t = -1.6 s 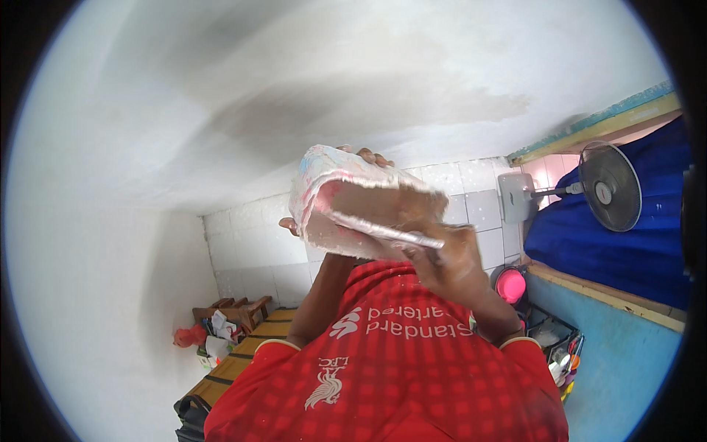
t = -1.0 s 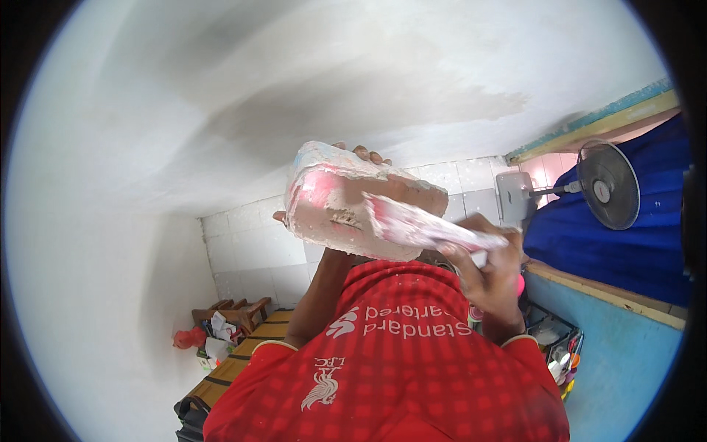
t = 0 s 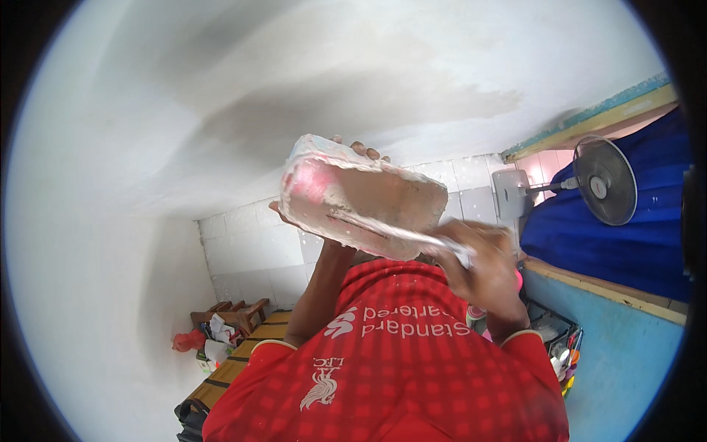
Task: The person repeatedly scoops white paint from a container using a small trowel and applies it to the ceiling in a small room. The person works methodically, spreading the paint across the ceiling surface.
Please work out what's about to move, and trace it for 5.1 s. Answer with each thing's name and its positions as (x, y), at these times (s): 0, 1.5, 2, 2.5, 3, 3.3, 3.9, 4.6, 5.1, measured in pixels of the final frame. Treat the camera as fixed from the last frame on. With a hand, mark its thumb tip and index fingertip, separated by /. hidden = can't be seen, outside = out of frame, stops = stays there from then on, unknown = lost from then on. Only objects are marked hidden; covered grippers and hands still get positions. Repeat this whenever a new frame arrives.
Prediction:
paint-crusted rectangular plastic container: (360, 198) (354, 200) (357, 202) (362, 199) (360, 202) (362, 208) (359, 210) (375, 209) (368, 225)
paint-covered red plastic scraper: (409, 235) (425, 257) (402, 242) (419, 287) (416, 243) (423, 216) (412, 225) (409, 246) (415, 245)
left hand: (299, 171)/(327, 140) (259, 212)/(343, 138) (252, 221)/(339, 137) (250, 210)/(355, 132) (258, 204)/(349, 134) (272, 209)/(367, 149) (283, 207)/(369, 159) (301, 206)/(375, 169) (313, 208)/(377, 178)
right hand: (425, 249)/(425, 238) (450, 268)/(447, 253) (424, 252)/(414, 229) (448, 284)/(440, 270) (443, 260)/(439, 241) (447, 239)/(442, 222) (421, 241)/(423, 230) (412, 259)/(413, 239) (424, 266)/(419, 240)

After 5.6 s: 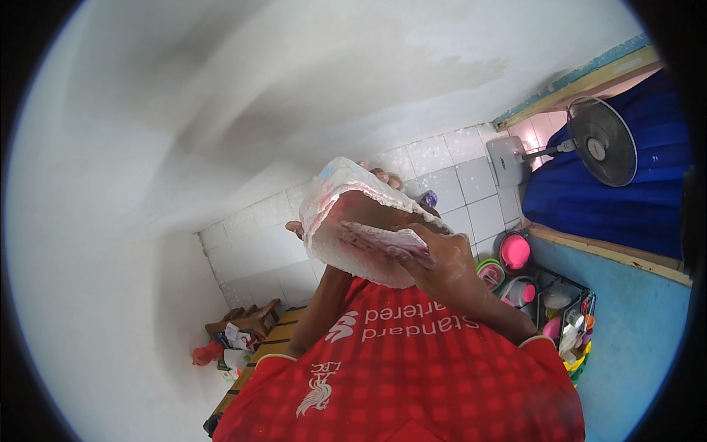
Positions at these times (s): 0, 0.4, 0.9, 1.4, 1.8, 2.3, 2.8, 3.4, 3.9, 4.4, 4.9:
paint-crusted rectangular plastic container: (365, 220) (363, 217) (365, 192) (352, 201) (370, 158) (383, 168) (380, 166) (399, 150) (389, 166) (380, 174) (377, 176)
paint-covered red plastic scraper: (387, 241) (385, 239) (401, 224) (466, 159) (469, 113) (444, 73) (451, 101) (466, 73) (486, 101) (485, 62) (470, 58)
left hand: (296, 206)/(357, 164) (289, 231)/(360, 172) (309, 187)/(348, 165) (307, 178)/(331, 162) (337, 147)/(344, 126) (350, 156)/(363, 144) (339, 163)/(356, 142) (353, 152)/(365, 136) (357, 154)/(363, 143) (336, 173)/(350, 152) (336, 172)/(352, 152)
right hand: (400, 257)/(400, 231) (394, 255)/(391, 241) (413, 227)/(410, 220) (473, 165)/(467, 157) (476, 115)/(470, 110) (452, 69)/(448, 68) (455, 97)/(451, 94) (453, 81)/(453, 79) (490, 108)/(486, 104) (482, 75)/(478, 72) (481, 67)/(473, 65)

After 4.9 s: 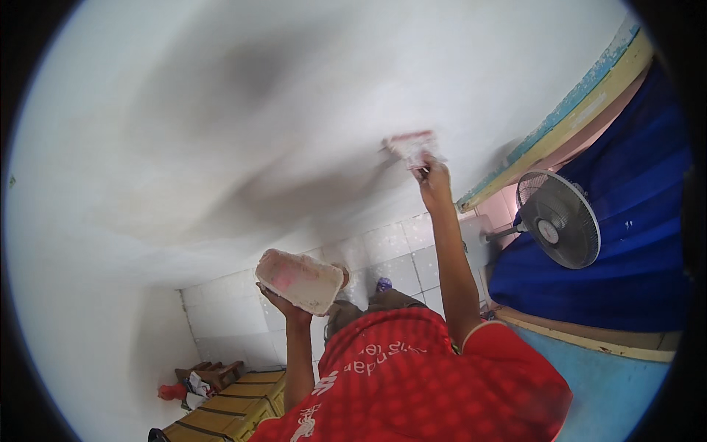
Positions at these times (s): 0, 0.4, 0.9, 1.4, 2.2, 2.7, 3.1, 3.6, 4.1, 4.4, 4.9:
paint-crusted rectangular plastic container: (299, 281) (309, 270) (328, 270) (323, 274) (323, 274) (321, 264) (321, 275) (307, 281) (314, 272) (309, 271) (297, 275)
paint-covered red plastic scraper: (414, 148) (405, 172) (397, 257) (344, 284) (340, 286) (342, 284) (388, 240) (429, 187) (431, 146) (478, 165) (381, 192)
left hand: (262, 275)/(278, 258) (275, 264)/(283, 248) (274, 272)/(299, 238) (261, 302)/(298, 235) (263, 295)/(299, 234) (271, 280)/(293, 243) (268, 279)/(285, 251) (270, 279)/(277, 259) (281, 263)/(287, 249) (268, 264)/(280, 251) (254, 273)/(268, 253)
right hand: (426, 157)/(418, 156) (414, 170)/(408, 171) (406, 272)/(402, 252) (357, 295)/(337, 271) (349, 296)/(342, 272) (348, 293)/(343, 277) (394, 240)/(387, 237) (431, 191)/(428, 187) (442, 143)/(439, 139) (472, 167)/(474, 165) (383, 201)/(383, 194)

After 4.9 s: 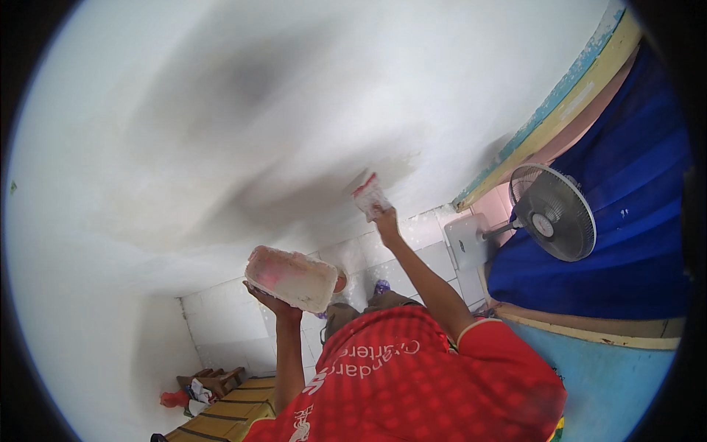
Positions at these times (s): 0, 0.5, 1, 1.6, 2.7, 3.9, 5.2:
paint-crusted rectangular plastic container: (292, 278) (302, 270) (293, 275) (313, 275) (304, 271) (307, 272) (275, 297)
paint-covered red plastic scraper: (370, 197) (401, 156) (394, 154) (344, 279) (321, 285) (410, 188) (366, 185)
left hand: (249, 279)/(263, 258) (263, 264)/(278, 249) (253, 273)/(265, 256) (249, 296)/(285, 237) (250, 289)/(273, 249) (254, 274)/(276, 246) (231, 303)/(246, 276)
right hand: (372, 205)/(372, 199) (414, 156)/(412, 153) (398, 162)/(396, 159) (362, 287)/(345, 269) (322, 287)/(314, 274) (413, 187)/(409, 182) (362, 193)/(368, 189)

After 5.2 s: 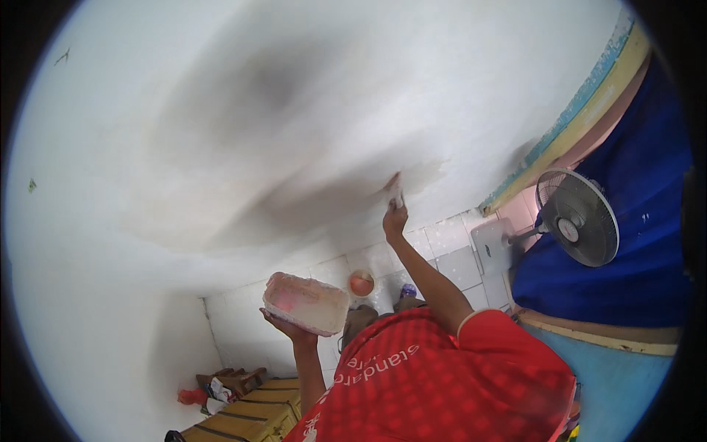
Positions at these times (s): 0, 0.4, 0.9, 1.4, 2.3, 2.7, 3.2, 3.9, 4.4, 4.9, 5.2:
paint-crusted rectangular plastic container: (306, 303) (319, 286) (312, 300) (308, 320) (314, 329) (302, 312) (301, 299) (253, 297) (263, 295) (266, 296) (277, 286)
paint-covered red plastic scraper: (394, 191) (423, 196) (471, 179) (400, 217) (453, 202) (367, 198) (375, 216) (261, 307) (262, 305) (276, 296) (293, 305)
left hand: (261, 309)/(277, 282) (271, 288)/(289, 261) (270, 302)/(282, 279) (273, 327)/(282, 304) (280, 329)/(288, 309) (274, 300)/(286, 275) (264, 299)/(280, 271) (221, 297)/(244, 264) (223, 300)/(242, 267) (229, 292)/(252, 265) (245, 285)/(267, 262)
right hand: (390, 199)/(396, 195) (422, 197)/(421, 192) (465, 182)/(468, 179) (398, 228)/(400, 224) (447, 215)/(447, 213) (381, 209)/(385, 202) (381, 221)/(379, 221) (270, 317)/(257, 297) (270, 320)/(261, 289) (275, 317)/(275, 295) (295, 307)/(293, 289)

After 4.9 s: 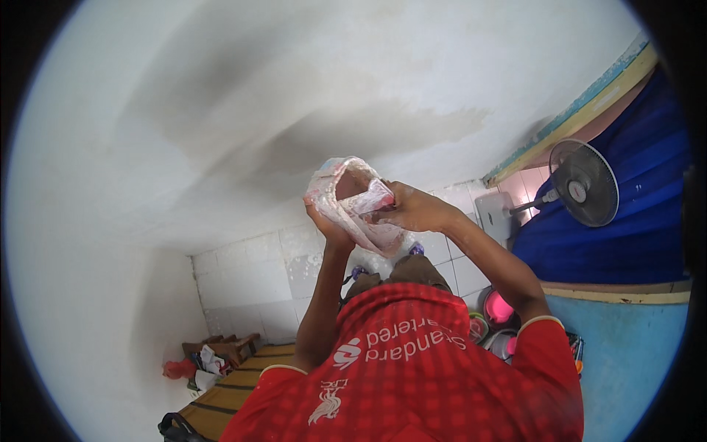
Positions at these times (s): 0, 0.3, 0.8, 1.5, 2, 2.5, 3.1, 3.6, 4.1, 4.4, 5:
paint-crusted rectangular plastic container: (350, 202) (357, 194) (358, 219) (367, 201) (349, 196) (325, 215) (334, 196) (328, 190) (305, 195) (311, 202) (325, 187)
paint-covered red plastic scraper: (368, 199) (385, 211) (465, 167) (458, 114) (505, 126) (413, 160) (405, 143) (377, 189) (327, 200) (326, 199) (358, 204)
left hand: (302, 194)/(333, 166) (321, 189)/(343, 169) (310, 202)/(339, 184) (326, 197)/(346, 180) (313, 189)/(328, 168) (287, 207)/(301, 185) (293, 197)/(310, 170) (275, 185)/(304, 146) (249, 219)/(290, 159) (263, 205)/(287, 177) (274, 195)/(298, 170)
right hand: (368, 222)/(362, 201) (393, 211)/(382, 195) (474, 168)/(466, 164) (466, 107)/(463, 106) (505, 131)/(508, 131) (420, 167)/(419, 164) (416, 146)/(410, 144) (394, 197)/(378, 168) (337, 214)/(323, 187) (338, 217)/(323, 179) (365, 212)/(358, 188)

